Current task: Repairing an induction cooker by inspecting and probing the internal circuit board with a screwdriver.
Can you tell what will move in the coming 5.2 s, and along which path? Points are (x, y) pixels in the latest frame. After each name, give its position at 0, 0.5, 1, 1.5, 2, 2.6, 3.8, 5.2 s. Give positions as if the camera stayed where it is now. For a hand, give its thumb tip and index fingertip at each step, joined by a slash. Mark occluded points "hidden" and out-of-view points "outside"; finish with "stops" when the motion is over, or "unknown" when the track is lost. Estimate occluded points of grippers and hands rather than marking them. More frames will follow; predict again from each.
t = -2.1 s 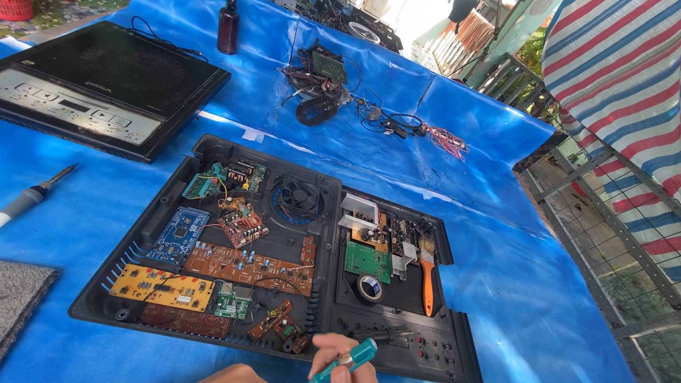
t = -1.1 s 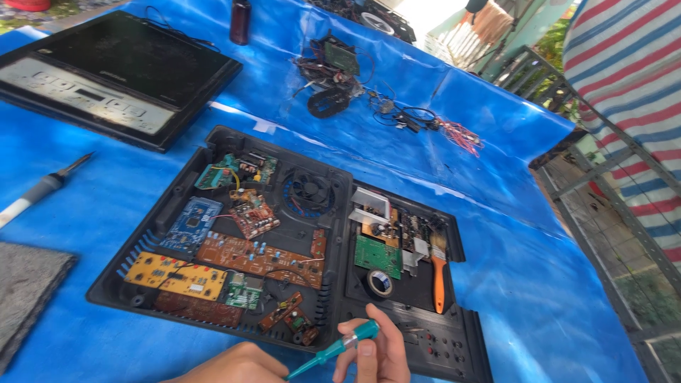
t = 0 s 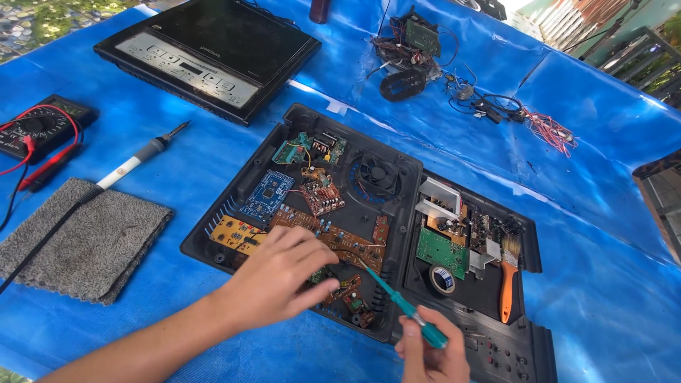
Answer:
teal tester screwdriver: (404, 305) (394, 305) (394, 308) (356, 272) (337, 254) (341, 257) (341, 260) (316, 250)
left hand: (338, 286)/(334, 263) (339, 308)/(331, 239) (334, 321)/(324, 243) (323, 331)/(281, 282) (318, 335)/(282, 281) (319, 330)/(287, 278) (318, 326)/(290, 278) (303, 303)/(263, 257)
right hand: (410, 324)/(421, 309) (397, 318)/(407, 300) (400, 327)/(410, 310) (364, 278)/(367, 262) (351, 262)/(343, 232) (347, 263)/(348, 248) (341, 264)/(344, 253) (331, 262)/(330, 238)

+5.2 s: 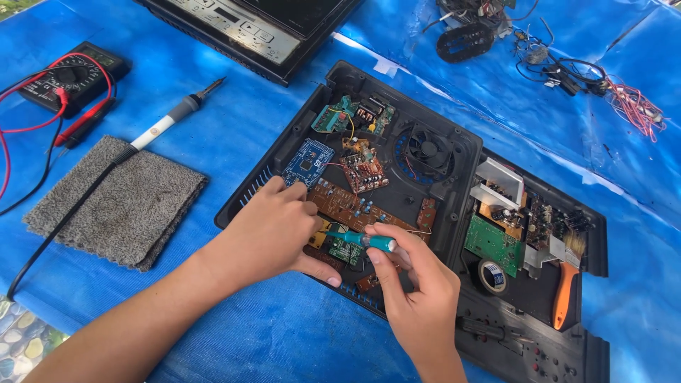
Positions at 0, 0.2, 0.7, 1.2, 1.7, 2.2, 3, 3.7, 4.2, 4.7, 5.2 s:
teal tester screwdriver: (358, 239) (358, 241) (359, 243) (363, 240) (356, 240) (350, 237) (360, 234) (362, 238) (371, 239) stops
right hand: (374, 255)/(375, 227) (372, 256)/(372, 228) (373, 259)/(371, 231) (376, 251)/(378, 227) (368, 254)/(367, 226) (361, 247)/(361, 225) (371, 243)/(371, 219) (373, 245)/(377, 220) (376, 246)/(377, 223) (384, 244)/(387, 220) (386, 241)/(389, 219)

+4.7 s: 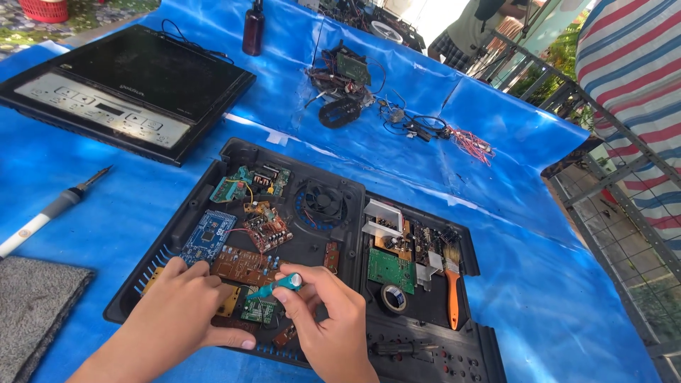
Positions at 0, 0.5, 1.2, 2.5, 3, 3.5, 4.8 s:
teal tester screwdriver: (273, 287) (273, 288) (285, 284) (300, 289) (316, 284) (299, 310) (310, 298)
left hand: (254, 351)/(207, 313) (255, 348)/(203, 312) (257, 349)/(214, 302) (255, 351)/(211, 303) (267, 332)/(228, 295) (281, 322)/(270, 316) (276, 309)/(268, 303)
right hand: (280, 290)/(280, 269) (281, 287)/(282, 268) (297, 281)/(297, 263) (309, 281)/(311, 258) (326, 284)/(330, 251) (310, 310)/(313, 277) (333, 304)/(331, 272)

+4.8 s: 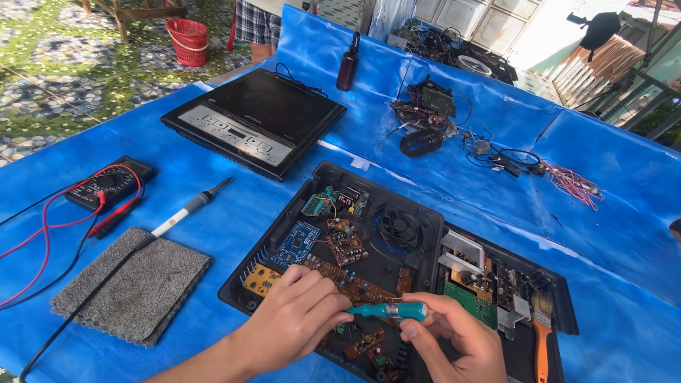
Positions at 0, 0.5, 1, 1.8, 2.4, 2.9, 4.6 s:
teal tester screwdriver: (383, 311) (383, 317) (386, 316) (411, 297) (418, 295) (411, 302) (400, 317)
left hand: (353, 313)/(346, 305) (354, 319)/(342, 311) (356, 322)/(344, 312) outside/(41, 126) outside outside outside
right hand: (404, 322)/(404, 291) (401, 326)/(403, 293) (409, 326)/(407, 289) (433, 297)/(427, 285) (448, 295)/(438, 279) (442, 300)/(436, 288) (424, 315)/(418, 293)

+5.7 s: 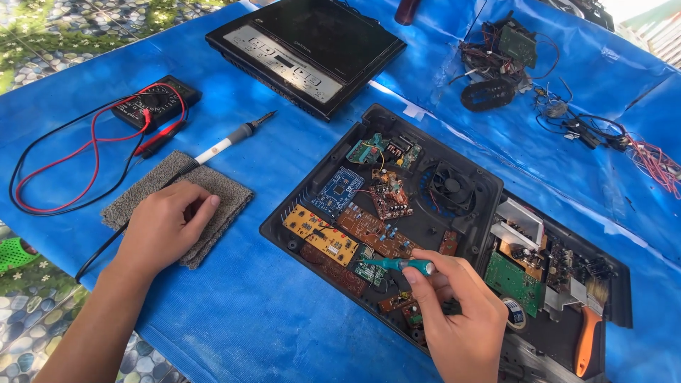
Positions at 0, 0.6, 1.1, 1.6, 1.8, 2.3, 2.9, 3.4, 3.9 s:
teal tester screwdriver: (396, 264) (396, 263) (392, 264) (390, 268) (391, 267) (400, 261) (399, 265) (404, 261) (412, 256)
left hand: (214, 201)/(212, 206) (212, 198)/(211, 205) (213, 197)/(212, 201) (208, 194)/(209, 199) (150, 174)/(160, 173) (28, 182)/(44, 175) (15, 192)/(48, 180) outside outside
right hand: (411, 272)/(412, 251) (409, 272)/(410, 252) (407, 276)/(405, 249) (403, 279)/(402, 255) (404, 262)/(402, 236) (411, 271)/(411, 247) (409, 276)/(408, 247) (413, 274)/(413, 249) (420, 268)/(421, 247)

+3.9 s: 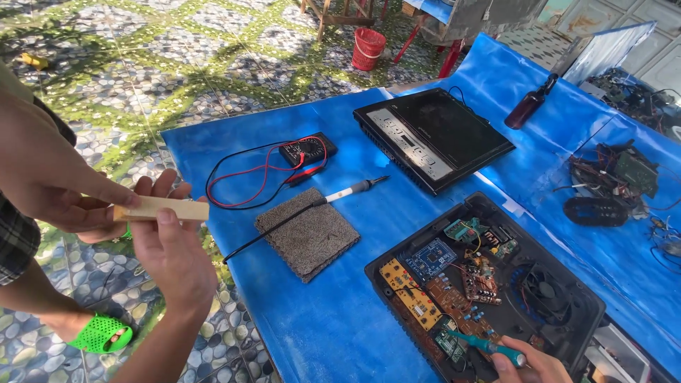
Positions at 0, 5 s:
teal tester screwdriver: (485, 345) outside
pale wooden stick-shaped tool: (162, 210) outside
left hand: (161, 212)/(142, 182) outside
right hand: (493, 359)/(497, 339) outside

